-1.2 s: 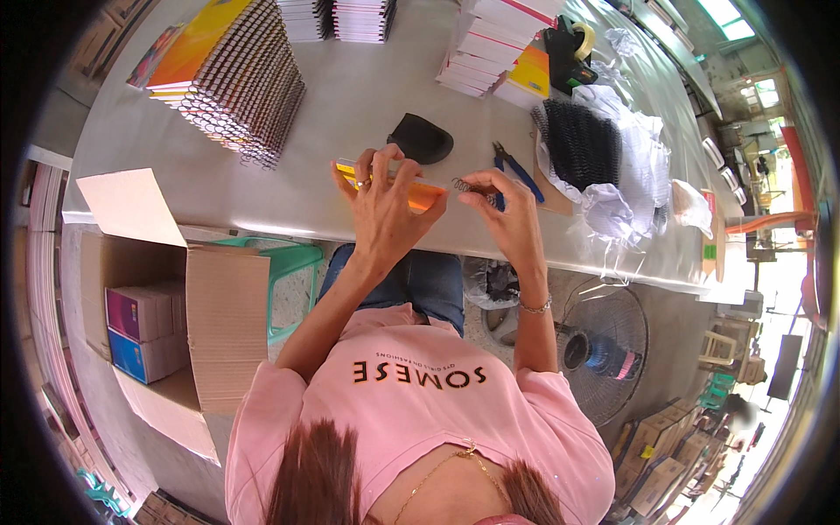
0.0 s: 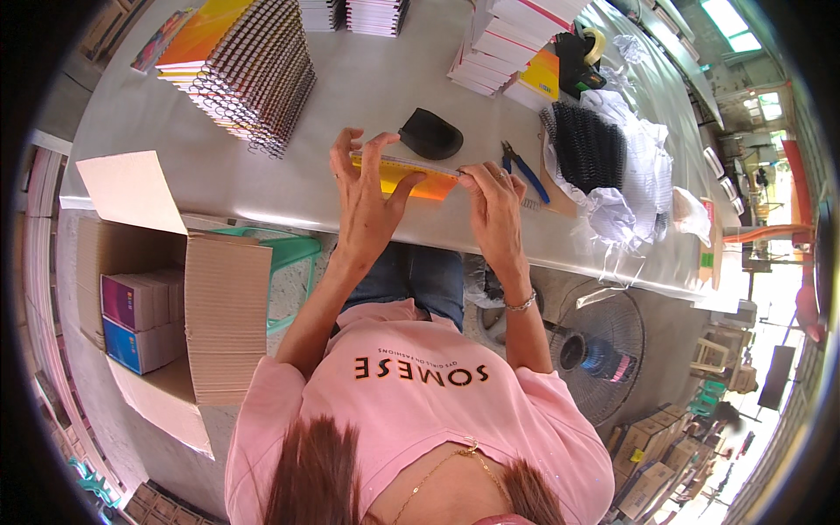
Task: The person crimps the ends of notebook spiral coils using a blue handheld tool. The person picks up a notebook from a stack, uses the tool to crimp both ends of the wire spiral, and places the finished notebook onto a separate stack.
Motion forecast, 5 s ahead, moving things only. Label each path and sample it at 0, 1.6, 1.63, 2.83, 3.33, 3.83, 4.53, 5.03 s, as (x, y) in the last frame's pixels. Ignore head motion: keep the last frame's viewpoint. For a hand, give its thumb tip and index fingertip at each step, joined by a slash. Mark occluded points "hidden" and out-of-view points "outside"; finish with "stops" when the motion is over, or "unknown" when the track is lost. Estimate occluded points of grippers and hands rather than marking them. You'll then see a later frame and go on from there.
yellow-orange notebook: (404, 180) (403, 194) (400, 193) (414, 198) (427, 181) (430, 181) (413, 183) (420, 176)
black spiral coil: (501, 189) (475, 227) (475, 231) (436, 206) (438, 175) (444, 171) (419, 168) (416, 160)
black rounded rubber pad: (430, 134) (481, 198) (471, 207) (440, 180) (460, 142) (468, 153) stops
blue-handled crimping pliers: (517, 168) (517, 168) (517, 168) (517, 168) (517, 168) (536, 166) (434, 201) (389, 216)
left hand: (416, 171)/(397, 138) (418, 206)/(387, 160) (420, 207)/(388, 160) (421, 213)/(395, 146) (418, 188)/(391, 149) (407, 175)/(396, 161) (384, 177)/(384, 165) (370, 184)/(382, 166)
right hand: (466, 178)/(465, 174) (487, 214)/(473, 198) (493, 221)/(475, 204) (451, 212)/(449, 192) (467, 155)/(494, 119) (521, 173)/(549, 149) (426, 232)/(446, 189) (390, 248)/(404, 199)

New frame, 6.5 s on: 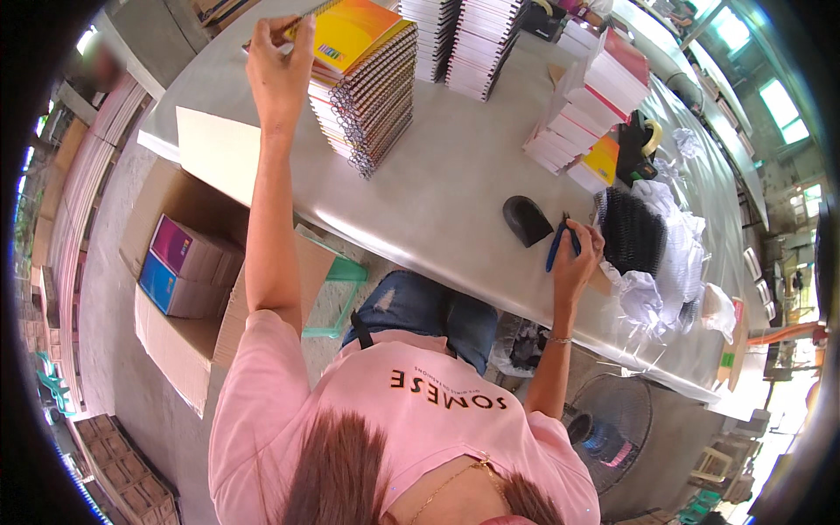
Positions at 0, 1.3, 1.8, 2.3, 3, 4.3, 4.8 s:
yellow-orange notebook: (601, 159) (517, 218) (465, 224) (464, 229) (457, 230) (468, 221) (472, 215)
black spiral coil: hidden hidden hidden hidden (674, 241) (537, 253) (546, 249)
left hand: (310, 20)/(297, 19) (500, 224)/(510, 211) (447, 216)/(463, 206) (466, 230)/(473, 220) (458, 235)/(480, 225) (502, 243)/(492, 219) (506, 240)/(494, 215)
right hand: (566, 234)/(571, 223) (549, 263)/(550, 244) (610, 241)/(620, 233) (629, 242)/(636, 237) (661, 255)/(662, 242) (523, 251)/(523, 243) (526, 242)/(533, 234)

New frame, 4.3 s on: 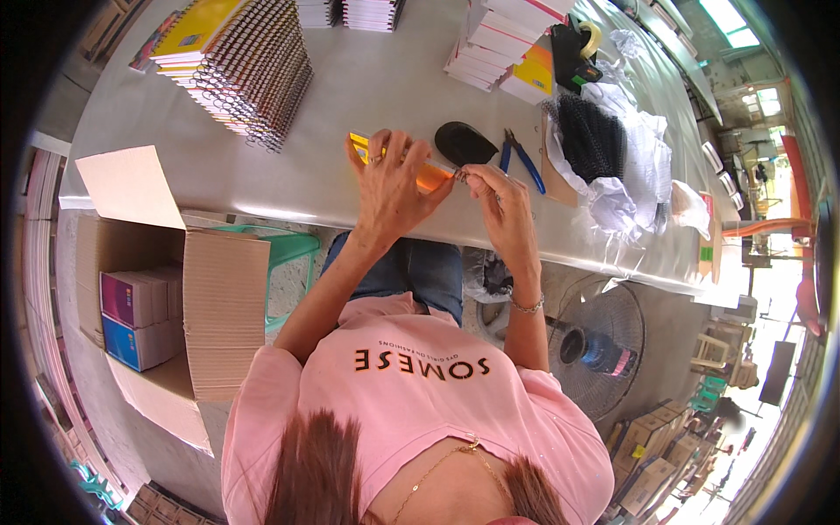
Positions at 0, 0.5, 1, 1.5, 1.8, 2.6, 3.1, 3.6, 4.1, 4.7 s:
yellow-orange notebook: (400, 163) (403, 155) (403, 155) (404, 154) (403, 156) (404, 162) (389, 166) (383, 164) (395, 170) (402, 175)
black spiral coil: (486, 181) (495, 175) (494, 182) (504, 183) (489, 178) (497, 180) (475, 192) (457, 202) (474, 221) (479, 213)
black rounded rubber pad: (465, 144) (465, 144) (465, 144) (465, 144) (465, 144) (465, 144) (441, 145) (442, 132) (461, 183) (465, 183)
left hand: (444, 178)/(425, 155) (447, 174)/(427, 150) (448, 172)/(427, 146) (447, 169)/(429, 146) (446, 171)/(428, 148) (420, 154)/(398, 121) (399, 172)/(375, 140) (393, 172)/(374, 140) (412, 184)/(385, 147) (412, 187)/(380, 133)
right hand: (469, 182)/(467, 174) (471, 172)/(476, 161) (470, 174)/(467, 161) (476, 170)/(477, 155) (469, 177)/(469, 158) (465, 169)/(464, 169) (460, 165)/(458, 141) (430, 162)/(445, 142) (490, 206)/(469, 192) (470, 201)/(471, 187)

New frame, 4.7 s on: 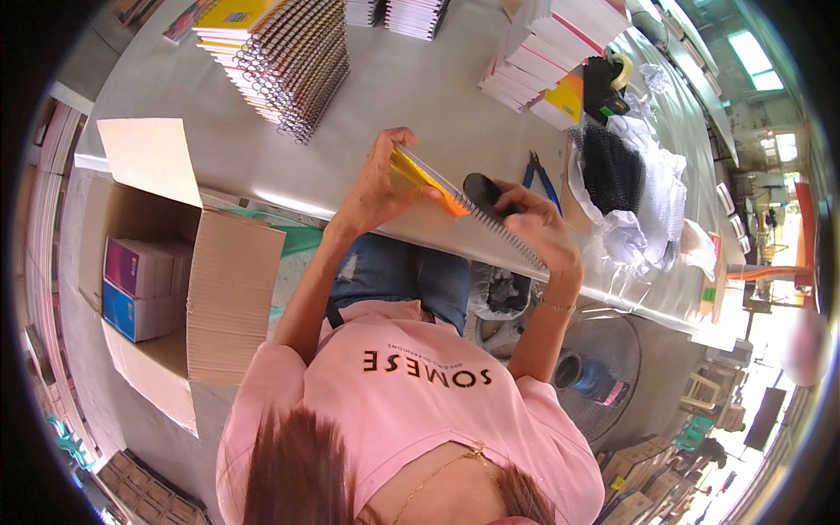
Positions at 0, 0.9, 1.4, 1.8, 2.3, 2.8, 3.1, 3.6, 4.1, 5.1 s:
yellow-orange notebook: (428, 182) (439, 177) (437, 179) (443, 179) (432, 183) (433, 185) (434, 182) (438, 184) (438, 190) (454, 188)
black spiral coil: (499, 230) hidden hidden (505, 203) (501, 226) (494, 224) (487, 217) (479, 207) (470, 208) (471, 188)
black rounded rubber pad: (488, 198) (490, 205) (496, 205) (526, 168) (517, 203) (491, 195) (489, 184) (488, 178) (471, 179) (493, 141)
left hand: (436, 195)/(411, 138) (446, 179)/(420, 141) (442, 181)/(419, 141) (455, 200)/(431, 152) (457, 209)/(427, 162) (454, 206)/(429, 162) (451, 207)/(430, 163) (447, 203)/(431, 158) (445, 201)/(421, 144) (453, 191)/(432, 141)
right hand: (492, 216)/(493, 203) (484, 241)/(487, 236) (493, 244)/(497, 230) (527, 186)/(528, 176) (560, 214)/(518, 207) (500, 200)/(498, 195) (485, 210)/(495, 200) (493, 198)/(500, 192) (485, 202)/(493, 197) (484, 157)/(511, 134)

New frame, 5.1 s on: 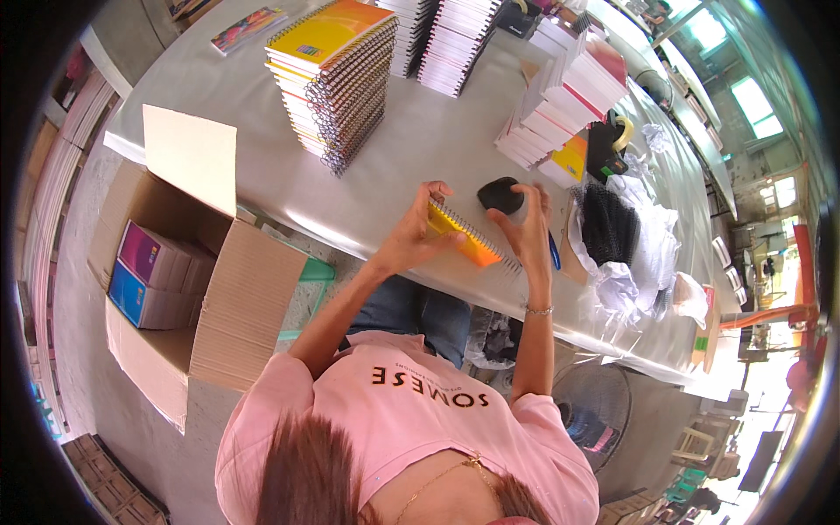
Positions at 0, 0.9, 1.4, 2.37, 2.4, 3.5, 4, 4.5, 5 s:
yellow-orange notebook: (463, 235) (467, 227) (468, 225) (457, 223) (462, 223) (335, 38) (339, 33) (322, 37) (322, 37)
yellow-orange notebook: (570, 156) (570, 156) (570, 156) (570, 156) (570, 156) (570, 156) (570, 151) (624, 171) (482, 203)
black spiral coil: (478, 236) (478, 215) (469, 209) (460, 208) (465, 208) (358, 48) (357, 45) (351, 42) (351, 42)
blue-handled crimping pliers: (550, 244) (469, 244) (437, 254) (446, 267) (446, 266) (552, 252) stops
left hand: (462, 237)/(447, 192) (447, 218)/(445, 209) (442, 214)/(442, 203) (428, 225)/(434, 209) (429, 226)/(435, 210) (397, 9)/(402, 25) (405, 2)/(420, 0) (523, 178)/(534, 181) (455, 206)/(464, 184)
right hand: (491, 210)/(516, 190) (449, 275)/(486, 231) (417, 284)/(455, 240) (459, 276)/(429, 257) (463, 274)/(429, 258) (555, 229)/(561, 213) (556, 173)/(561, 154) (623, 206)/(629, 194) (623, 243)/(629, 237)

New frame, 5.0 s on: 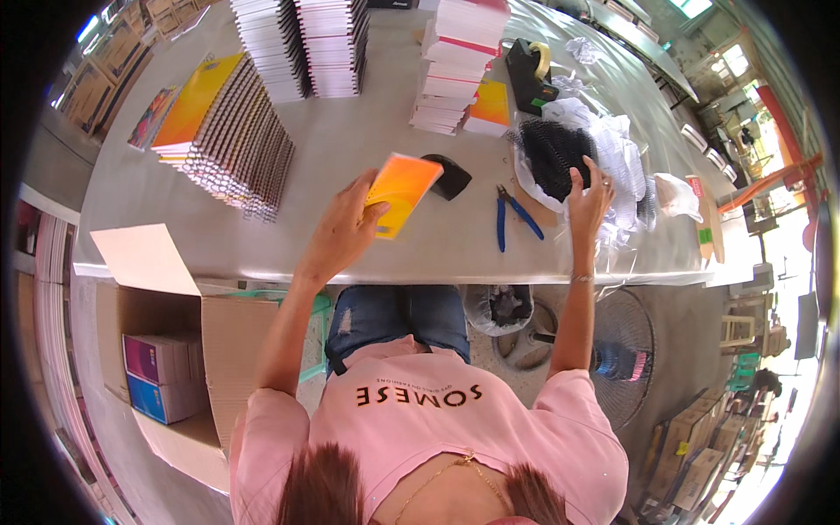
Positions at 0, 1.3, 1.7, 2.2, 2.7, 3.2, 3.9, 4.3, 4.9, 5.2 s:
yellow-orange notebook: (399, 194) (368, 216) (366, 217) (368, 216) (375, 215) (359, 221) (361, 225) (371, 234) (365, 237) (372, 241)
black spiral coil: hidden (449, 216) (445, 215) (445, 209) (451, 209) (447, 233) (446, 236) (439, 252) (445, 272) (439, 257)
black rounded rubber pad: (449, 176) (449, 176) (449, 176) (449, 176) (449, 176) (427, 180) (444, 195) (432, 215) (417, 242) (412, 220)
left hand: (384, 204)/(386, 179) (420, 219)/(391, 208) (418, 223)/(393, 210) (410, 217)/(387, 199) (398, 218)/(370, 195) (384, 226)/(356, 200) (390, 234)/(361, 203) (397, 242)/(351, 194) (398, 249)/(364, 195) (400, 251)/(364, 197)
right hand: (579, 168)/(583, 160) (436, 220)/(441, 205) (433, 221)/(435, 205) (431, 211)/(432, 205) (458, 183)/(455, 169) (424, 211)/(430, 179) (440, 221)/(437, 207) (444, 245)/(436, 232) (440, 264)/(432, 251) (436, 249)/(435, 241)

